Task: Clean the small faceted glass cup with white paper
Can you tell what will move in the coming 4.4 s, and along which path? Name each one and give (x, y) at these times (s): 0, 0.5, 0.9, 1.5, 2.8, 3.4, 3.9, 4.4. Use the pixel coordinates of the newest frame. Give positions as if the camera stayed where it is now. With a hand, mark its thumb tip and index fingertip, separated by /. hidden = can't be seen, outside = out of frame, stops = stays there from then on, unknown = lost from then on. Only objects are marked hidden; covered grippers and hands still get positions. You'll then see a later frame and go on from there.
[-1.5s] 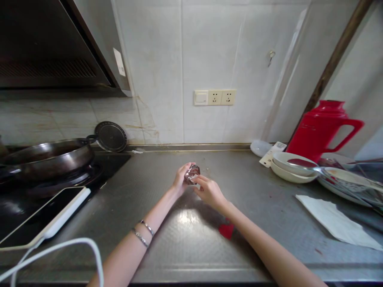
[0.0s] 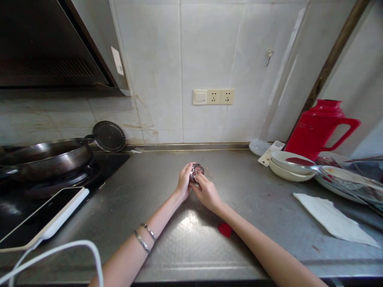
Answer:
small faceted glass cup: (197, 172) (193, 173) (191, 171) (190, 174) (193, 178) (191, 177) (187, 173) (196, 173)
small folded white paper: (195, 176) (193, 176) (192, 177) (192, 178) (208, 161) (193, 172) (184, 178) (184, 177)
left hand: (192, 163)/(196, 164) (189, 162)/(197, 167) (183, 161)/(193, 167) (185, 161)/(195, 168) (188, 168)/(197, 173) (187, 167)/(196, 170) (181, 168)/(187, 168) (189, 172)/(196, 171)
right hand: (192, 184)/(191, 183) (202, 183)/(194, 180) (188, 185)/(188, 182) (198, 184)/(192, 182) (211, 166)/(207, 164) (202, 178)/(192, 173) (194, 185)/(182, 176) (192, 184)/(181, 177)

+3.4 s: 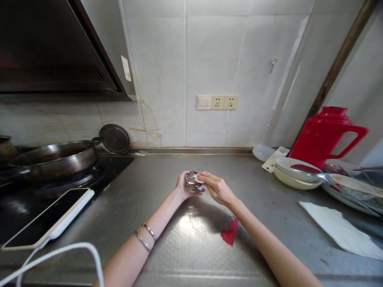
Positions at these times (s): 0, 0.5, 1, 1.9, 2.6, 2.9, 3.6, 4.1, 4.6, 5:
small faceted glass cup: (194, 182) (190, 177) (199, 178) (195, 182) (192, 178) (193, 178) (194, 180) (191, 175) (194, 175) (201, 172)
small folded white paper: (196, 177) (188, 182) (187, 181) (200, 176) (189, 183) (191, 180) (201, 174) (208, 182) (200, 185) (207, 173)
left hand: (190, 171)/(199, 175) (184, 172)/(190, 173) (192, 176)/(198, 176) (191, 172)/(199, 174) (187, 172)/(193, 172) unknown
right hand: (205, 183)/(195, 178) (197, 189)/(186, 180) (196, 189)/(185, 182) (206, 182)/(196, 177) (195, 192)/(186, 184) (197, 190)/(188, 182) (206, 181)/(199, 175) (208, 179)/(207, 184) (198, 179)/(199, 185) (203, 176)/(207, 177)

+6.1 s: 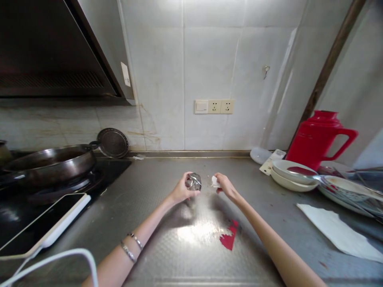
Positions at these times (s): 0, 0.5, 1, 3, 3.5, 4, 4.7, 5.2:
small faceted glass cup: (193, 182) (196, 188) (195, 187) hidden (196, 190) (197, 188) (196, 186) (194, 185)
small folded white paper: (214, 182) (203, 174) (194, 179) (200, 178) (193, 187) (194, 181) (199, 177) (198, 177)
left hand: (200, 193)/(194, 175) (201, 201)/(197, 178) (199, 199)/(196, 178) unknown
right hand: (215, 178)/(214, 182) (207, 177)/(204, 175) (202, 186)/(194, 180) (205, 181)/(198, 180) (203, 191)/(193, 188) (204, 187)/(195, 183) (207, 183)/(200, 180) (206, 184)/(199, 179)

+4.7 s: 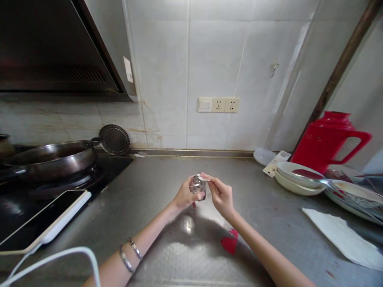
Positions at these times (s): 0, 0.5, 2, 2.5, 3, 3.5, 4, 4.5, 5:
small folded white paper: (202, 177) (201, 177) (198, 177) (196, 182) (197, 184) (196, 181) (199, 180) stops
right hand: (209, 183)/(202, 180) (209, 185)/(201, 179) (202, 186)/(197, 177) (204, 187)/(195, 182) (204, 189)/(195, 184) (204, 188)/(195, 183) (205, 187)/(197, 181) stops

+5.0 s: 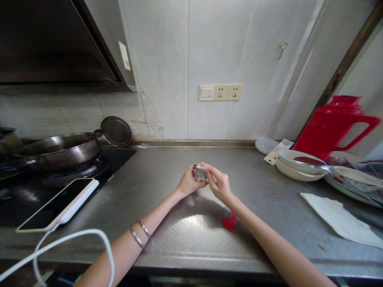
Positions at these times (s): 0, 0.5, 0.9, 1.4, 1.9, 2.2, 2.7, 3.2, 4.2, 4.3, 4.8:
left hand: (208, 184)/(201, 170) (209, 185)/(203, 174) (207, 183)/(204, 171) (208, 183)/(202, 174) (209, 181)/(203, 174) (208, 179)/(204, 174) (210, 182)/(205, 176) (205, 174)/(204, 174) (209, 185)/(200, 166) (209, 185)/(200, 166) (208, 188)/(200, 167)
right hand: (206, 172)/(200, 167) (206, 172)/(200, 170) (205, 171)/(198, 168) (206, 170)/(199, 168) (208, 168)/(202, 166) (207, 172)/(200, 167) (208, 171)/(201, 166) (200, 181)/(198, 160) (204, 173)/(199, 164) (206, 172)/(199, 165) (207, 169)/(201, 167)

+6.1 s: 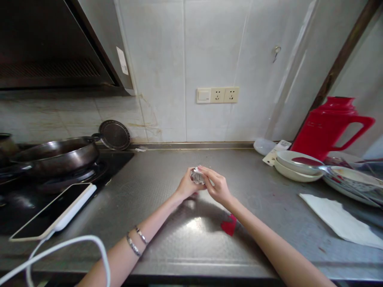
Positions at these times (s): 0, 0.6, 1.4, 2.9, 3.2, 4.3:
small folded white paper: (197, 170) (196, 172) (204, 167) (205, 163) (203, 162) (203, 166)
left hand: (208, 187)/(199, 172) (207, 187)/(200, 172) (209, 188)/(201, 170) (209, 183)/(201, 172) (206, 176)/(202, 174) (208, 192)/(200, 170)
right hand: (204, 177)/(196, 171) (203, 180)/(195, 175) (207, 170)/(200, 169) (208, 167)/(201, 166) (202, 183)/(198, 164) (206, 167)/(202, 171)

